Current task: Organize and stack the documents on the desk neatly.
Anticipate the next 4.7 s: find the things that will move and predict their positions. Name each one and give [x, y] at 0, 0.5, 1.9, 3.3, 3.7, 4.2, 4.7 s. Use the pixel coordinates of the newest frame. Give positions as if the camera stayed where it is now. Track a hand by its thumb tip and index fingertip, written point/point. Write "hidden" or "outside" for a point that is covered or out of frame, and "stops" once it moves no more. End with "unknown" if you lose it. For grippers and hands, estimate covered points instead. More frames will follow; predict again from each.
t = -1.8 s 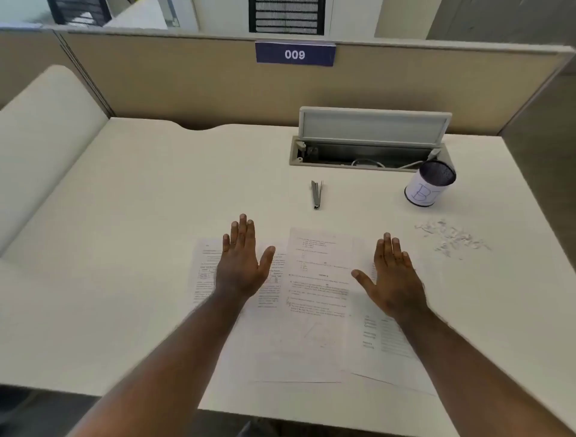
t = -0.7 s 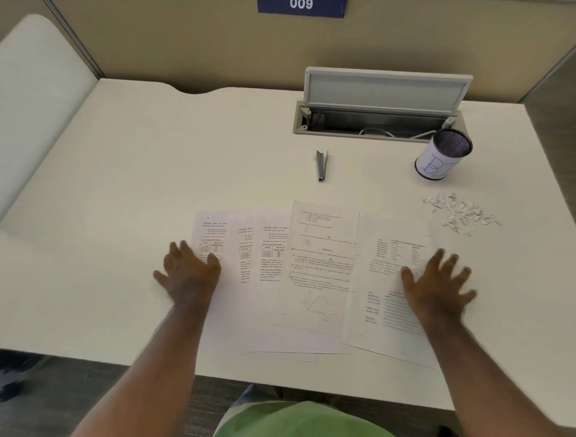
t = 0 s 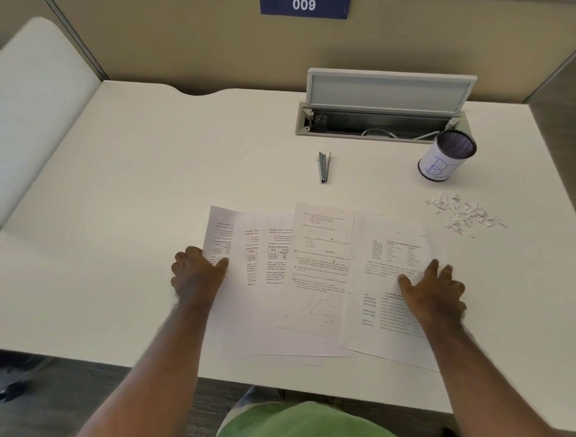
stack of printed paper sheets: [321, 284] [327, 287] [334, 233] [322, 193] [326, 184] [324, 187] [323, 190]
left hand: [223, 260]/[199, 257] [260, 266]/[253, 257] [299, 236]/[301, 219] [278, 191]/[282, 175] [280, 180]/[293, 165] [279, 182]/[293, 174] [280, 187]/[295, 180]
right hand: [404, 277]/[439, 264] [382, 275]/[412, 258] [375, 239]/[370, 225] [358, 198]/[364, 179] [358, 187]/[358, 177] [356, 191]/[356, 186] [357, 193]/[357, 188]

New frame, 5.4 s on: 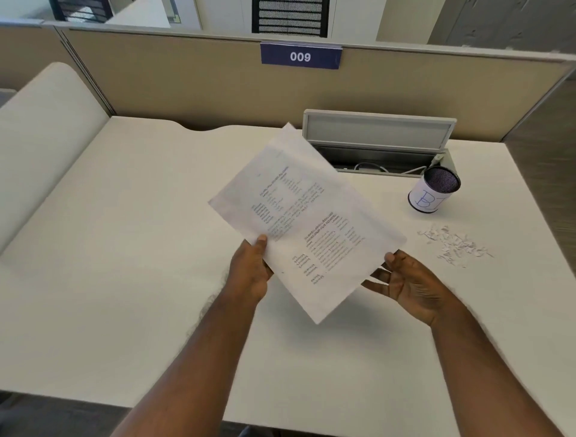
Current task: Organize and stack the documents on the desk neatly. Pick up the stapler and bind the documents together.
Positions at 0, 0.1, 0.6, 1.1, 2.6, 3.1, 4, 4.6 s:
stack of printed paper sheets: [304, 223] [311, 230] [334, 249] [317, 251] [304, 284] [278, 282] [254, 295] [254, 293]
left hand: [264, 238]/[264, 227] [275, 248]/[276, 237] [256, 236]/[264, 227] [245, 250]/[253, 244] [267, 234]/[274, 237] [249, 238]/[257, 244] [234, 247]/[241, 255] [232, 246]/[240, 254]
right hand: [383, 257]/[373, 250] [373, 257]/[368, 249] [391, 252]/[388, 240] [369, 262]/[367, 256] [344, 292]/[336, 285] [353, 263]/[343, 270] [315, 206]/[318, 198] [324, 209]/[327, 198]

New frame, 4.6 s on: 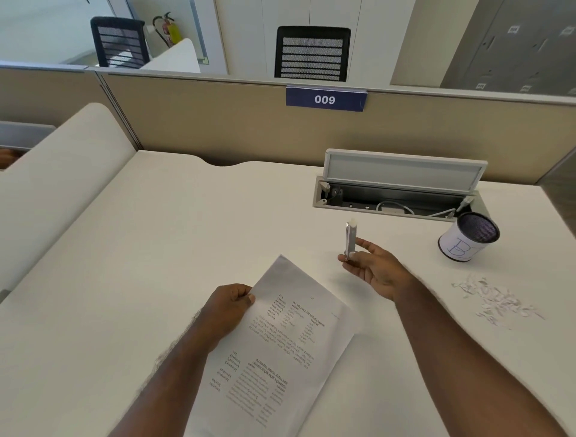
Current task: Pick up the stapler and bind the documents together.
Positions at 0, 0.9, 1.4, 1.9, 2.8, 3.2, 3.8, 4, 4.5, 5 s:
stack of printed paper sheets: [271, 354] [283, 358] [287, 362] [289, 361] [291, 367] [288, 364] [269, 358] [266, 355] [268, 345] [315, 309]
small silver stapler: [350, 241] [370, 274] [354, 280] [352, 284] [342, 287] [339, 282] [360, 272] [351, 277] [349, 269] hidden
left hand: [249, 296]/[257, 307] [266, 297]/[275, 307] [276, 296]/[283, 311] [282, 296]/[288, 310] [288, 300]/[295, 313] [283, 300]/[289, 313] [242, 301]/[251, 311] [233, 305]/[243, 311] [227, 297]/[240, 299] [248, 265]/[263, 263]
right hand: [349, 257]/[351, 243] [357, 283]/[357, 271] [342, 285]/[342, 275] [342, 290]/[338, 281] [326, 294]/[338, 298] [324, 289]/[331, 291] [347, 257]/[362, 271] [342, 262]/[357, 270] [349, 245]/[365, 249] [365, 303]/[351, 292]

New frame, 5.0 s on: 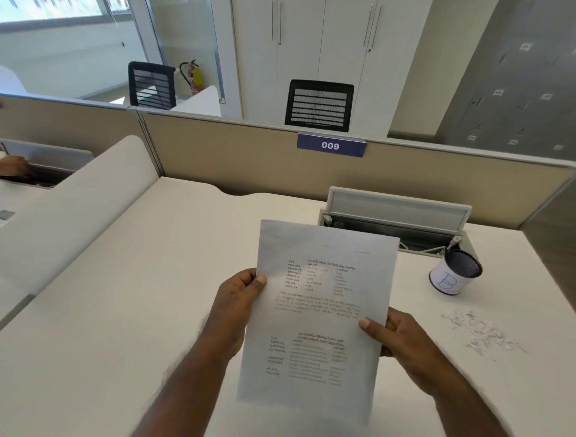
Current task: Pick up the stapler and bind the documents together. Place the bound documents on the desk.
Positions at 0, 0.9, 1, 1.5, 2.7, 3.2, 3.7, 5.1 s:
stack of printed paper sheets: [318, 320] [326, 301] [325, 307] [303, 337] [350, 384] [350, 341] [312, 307] [253, 293]
left hand: [264, 279]/[276, 279] [289, 290]/[300, 279] [268, 289]/[283, 275] [242, 291]/[255, 275] [357, 288]/[357, 257] [375, 323]/[327, 234] [303, 320]/[311, 299] [204, 285]/[222, 276]
right hand: [361, 315]/[349, 308] [372, 274]/[397, 231] [398, 248]/[408, 215] [403, 252]/[379, 242] [390, 301]/[358, 286] [377, 250]/[373, 255] [324, 266]/[319, 255] [290, 302]/[282, 289]

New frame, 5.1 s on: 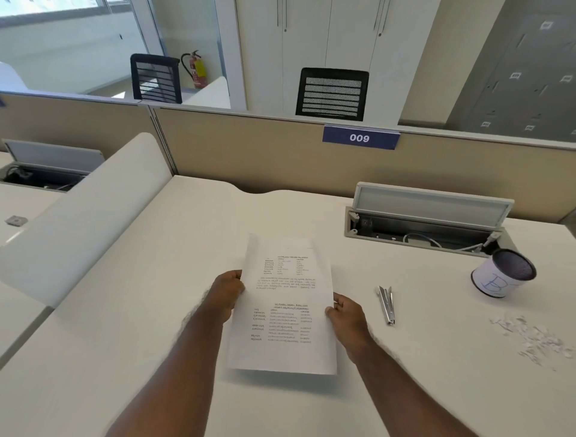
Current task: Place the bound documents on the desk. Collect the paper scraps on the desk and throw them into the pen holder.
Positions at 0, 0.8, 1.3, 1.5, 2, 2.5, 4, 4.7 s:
left hand: [235, 296]/[253, 284] [240, 284]/[249, 278] [260, 293]/[250, 272] [275, 305]/[262, 276] [338, 324]/[314, 293] [431, 342]/[405, 305] [514, 333]/[517, 323] [528, 346]/[519, 333]
right hand: [330, 312]/[319, 298] [315, 305]/[314, 305] [309, 311]/[322, 288] [309, 318]/[329, 289] [364, 334]/[382, 301] [461, 357]/[480, 332] [537, 359]/[542, 326] [521, 364]/[516, 325]

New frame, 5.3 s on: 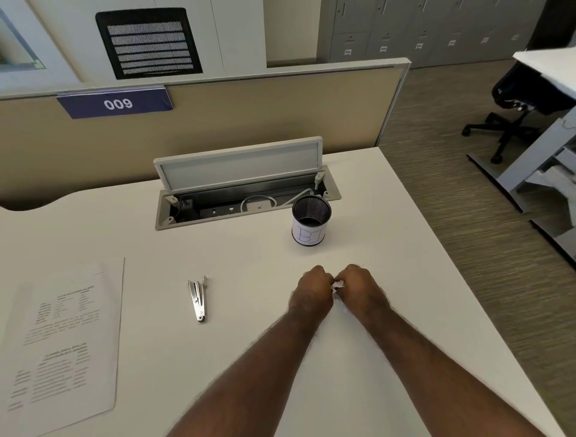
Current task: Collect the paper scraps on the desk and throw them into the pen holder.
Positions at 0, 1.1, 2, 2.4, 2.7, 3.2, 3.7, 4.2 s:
white paper scraps: [337, 286] [347, 302] [347, 302] [347, 297] [348, 295] [340, 287] [336, 243] [315, 200]
left hand: [324, 287]/[328, 286] [304, 208]/[306, 206] [317, 300]/[322, 272] [342, 308]/[332, 285] [330, 298]/[332, 293] [327, 292]/[331, 288] [326, 242]/[333, 242] [311, 204]/[314, 204]
right hand: [340, 292]/[337, 294] [315, 205]/[316, 204] [371, 278]/[368, 257] [350, 307]/[352, 277] [351, 299]/[345, 288] [340, 290]/[339, 295] [332, 243]/[333, 240] [313, 202]/[317, 200]

